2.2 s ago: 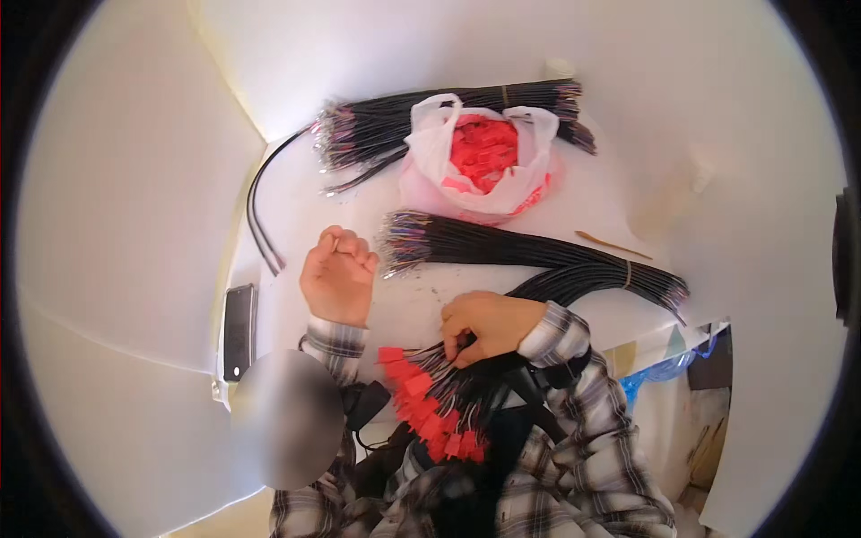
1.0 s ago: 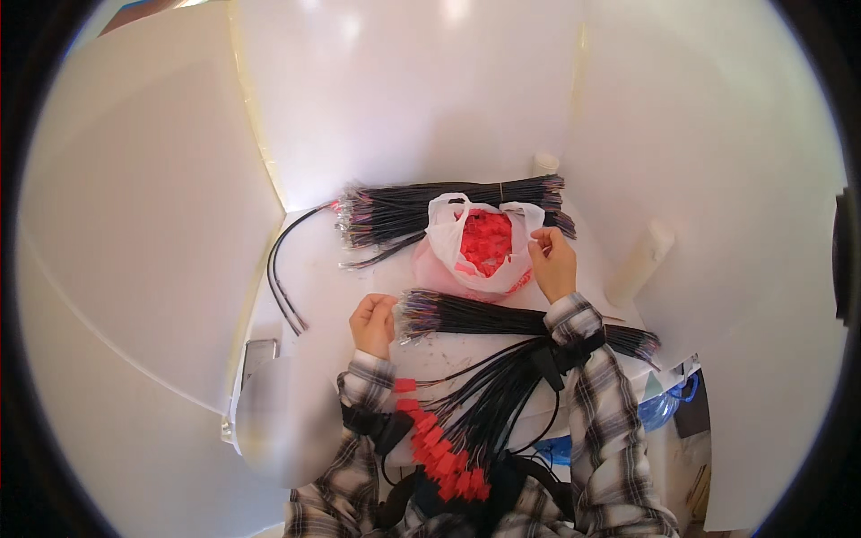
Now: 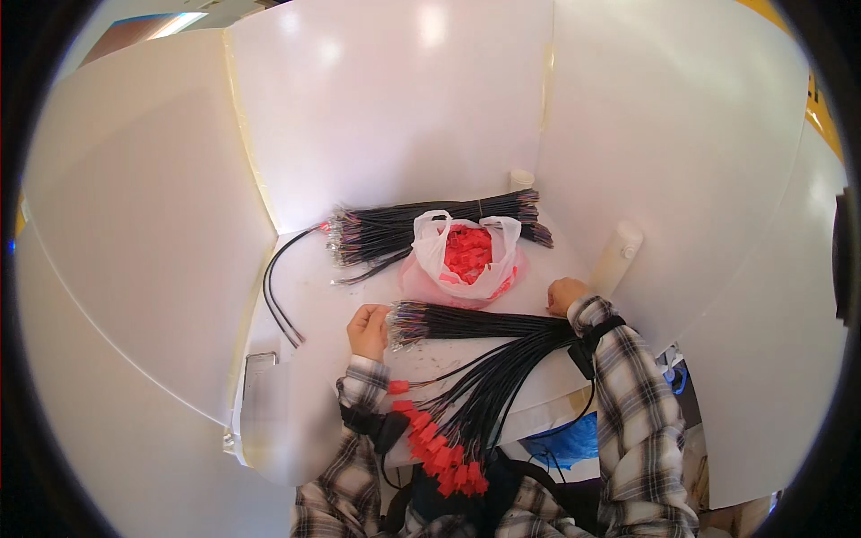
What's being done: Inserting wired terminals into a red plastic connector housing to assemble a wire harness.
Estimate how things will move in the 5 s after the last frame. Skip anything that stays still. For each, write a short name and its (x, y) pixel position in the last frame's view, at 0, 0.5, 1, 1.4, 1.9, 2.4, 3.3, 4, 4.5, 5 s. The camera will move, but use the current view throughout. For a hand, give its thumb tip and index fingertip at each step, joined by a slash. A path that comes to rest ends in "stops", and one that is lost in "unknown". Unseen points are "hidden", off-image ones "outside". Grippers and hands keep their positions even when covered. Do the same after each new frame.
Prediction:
red plastic connector housing: hidden hidden hidden hidden (425, 325) (370, 328) (393, 350) (413, 353) (410, 341) (404, 341)
left hand: (383, 306)/(385, 311) (382, 305)/(387, 310) (381, 306)/(386, 310) (383, 308)/(385, 312) (413, 319)/(425, 312) (364, 310)/(372, 324) (401, 326)/(398, 348) (416, 332)/(421, 331) (432, 345)/(432, 342) (427, 338)/(430, 334)
right hand: (552, 308)/(555, 303) (515, 250)/(524, 255) (468, 259)/(460, 242) (476, 267)/(471, 256) (435, 333)/(432, 320) (460, 335)/(464, 330) (467, 322)/(472, 317) (459, 336)/(462, 329) (444, 351)/(444, 353) (443, 344)/(442, 345)

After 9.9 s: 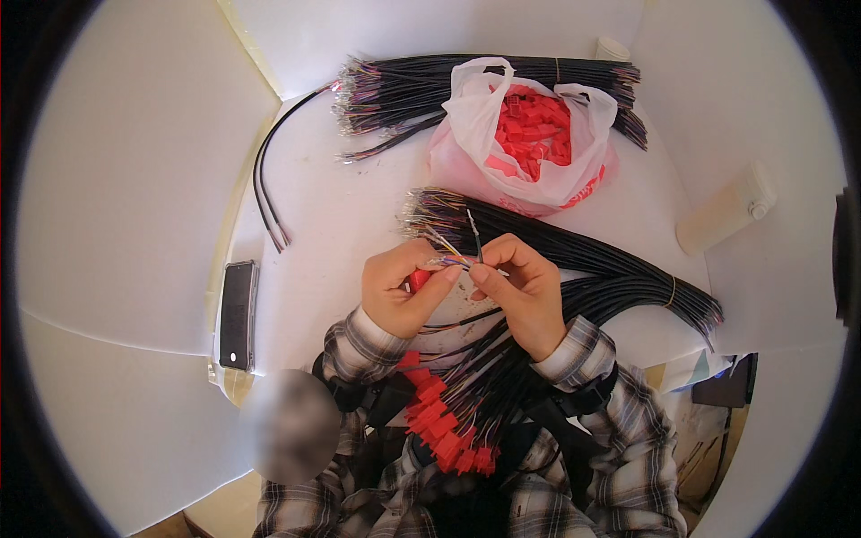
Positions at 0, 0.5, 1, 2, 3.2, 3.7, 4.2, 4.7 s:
black cable with colored terminal wires: (476, 268) (474, 273) (478, 272) (511, 246) (477, 239) (479, 220) (499, 237) (464, 258)
left hand: (451, 270)/(451, 268) (454, 274)/(455, 267) (455, 274)/(449, 267) (416, 241)/(433, 254) (420, 243)/(407, 248) (517, 370)/(494, 329) (544, 362)/(529, 313) unknown
right hand: (475, 272)/(481, 267) (474, 280)/(483, 268) (473, 281)/(481, 271) (488, 256)/(497, 247) (464, 248)/(458, 235) (471, 219)/(466, 204) (477, 243)/(473, 234) (457, 275)/(464, 269)

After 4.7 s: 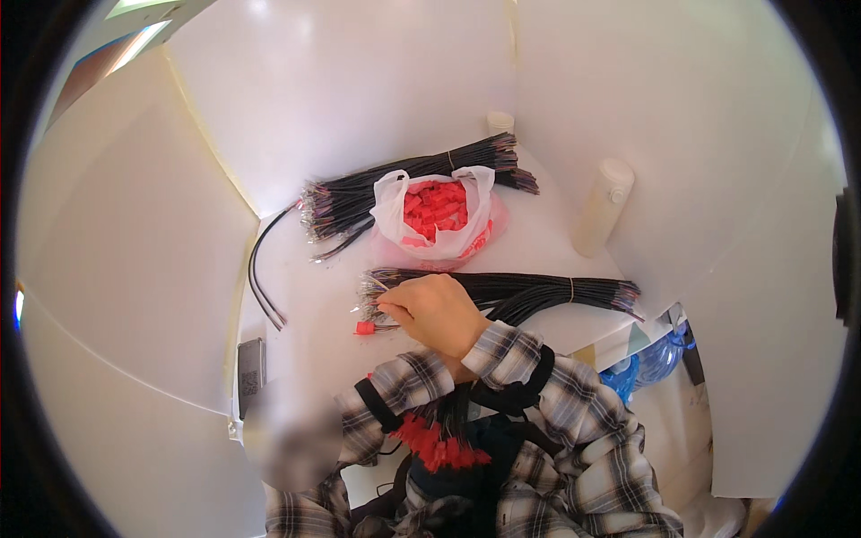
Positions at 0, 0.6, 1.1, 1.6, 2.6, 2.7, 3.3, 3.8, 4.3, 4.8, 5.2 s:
red plastic connector housing: hidden hidden hidden hidden hidden hidden (359, 299) (381, 328) (404, 355) (387, 309) (387, 315)
black cable with colored terminal wires: (390, 299) (378, 285) (390, 271) (407, 263) (406, 265) (412, 265) (420, 288) (432, 278) (429, 287) (423, 297) (418, 302)
bundle of black cables with red connectors: hidden hidden hidden hidden hidden hidden (496, 309) (470, 326) (474, 336) (490, 306) (490, 306)
right hand: (387, 308)/(393, 306) (382, 294)/(382, 287) (394, 278)/(392, 272) (406, 270)/(404, 264) (409, 266)/(408, 264) (407, 269)/(406, 267) (414, 296)/(414, 295) (433, 282)/(426, 287) (430, 295)/(422, 295) (420, 309)/(417, 302) (417, 311)/(413, 304)

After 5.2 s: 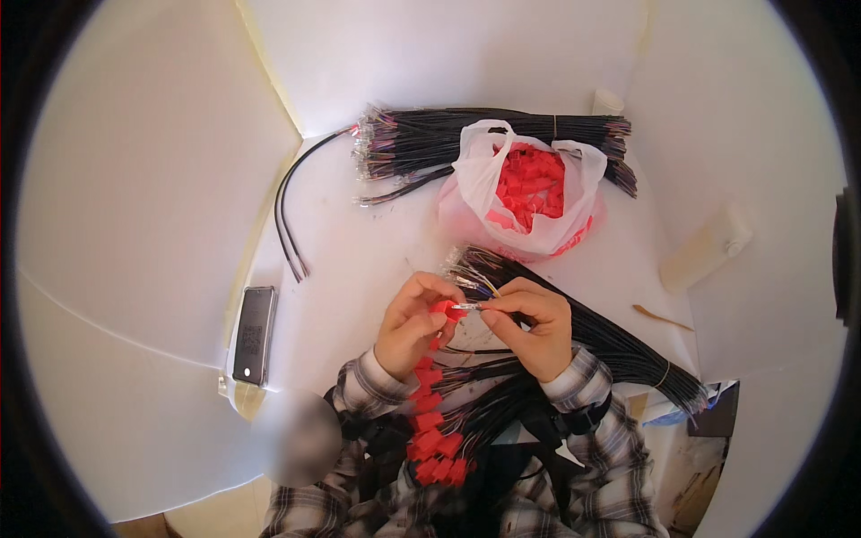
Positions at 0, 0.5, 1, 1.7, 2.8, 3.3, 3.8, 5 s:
red plastic connector housing: (448, 311) (428, 321) (428, 317) (447, 314) (463, 315) (473, 313) (446, 301) (451, 311)
black cable with colored terminal wires: (494, 304) (484, 313) (481, 310) (514, 292) (505, 298) (501, 297) (510, 293) (501, 298)
left hand: (443, 316)/(447, 292) (461, 324)/(456, 318) (457, 318)/(452, 314) (439, 315)/(454, 302) (466, 331)/(466, 287) (468, 320)/(478, 289) (433, 307)/(445, 279) (447, 319)/(451, 297)
right hand: (489, 315)/(486, 305) (480, 324)/(476, 312) (478, 322)/(477, 310) (500, 316)/(507, 309) (497, 318)/(502, 316) (496, 313)/(501, 311) (500, 314)/(510, 310) (493, 323)/(498, 315)

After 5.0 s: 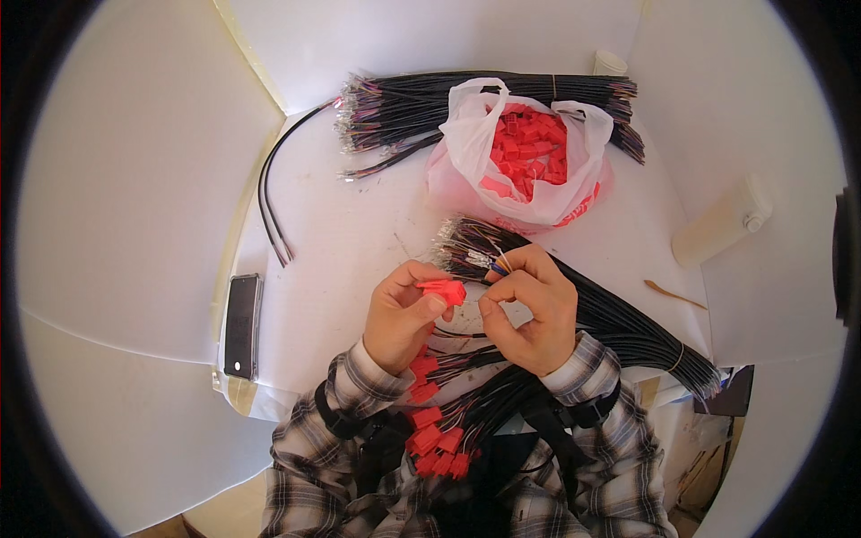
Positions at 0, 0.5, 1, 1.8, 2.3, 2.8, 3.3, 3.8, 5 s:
red plastic connector housing: (444, 292) (452, 293) (444, 289) (445, 283) (446, 290) (431, 295) (419, 298) (413, 296) (442, 276)
black cable with colored terminal wires: (499, 276) (497, 273) (492, 277) (487, 278) (483, 280) (474, 288) (473, 294) (471, 290) (493, 272)
left hand: (439, 301)/(443, 276) (455, 313)/(453, 275) (448, 307)/(431, 276) (447, 302)/(436, 265) (453, 307)/(437, 272) (444, 303)/(433, 275) (446, 303)/(445, 286) (439, 294)/(439, 287) (432, 280)/(442, 261)
right hand: (491, 304)/(496, 296) (491, 296)/(496, 284) (489, 302)/(492, 287) (488, 302)/(490, 287) (487, 306)/(484, 293) (479, 297)/(483, 285) (476, 302)/(482, 292) (474, 298)/(475, 295) (492, 286)/(503, 279)

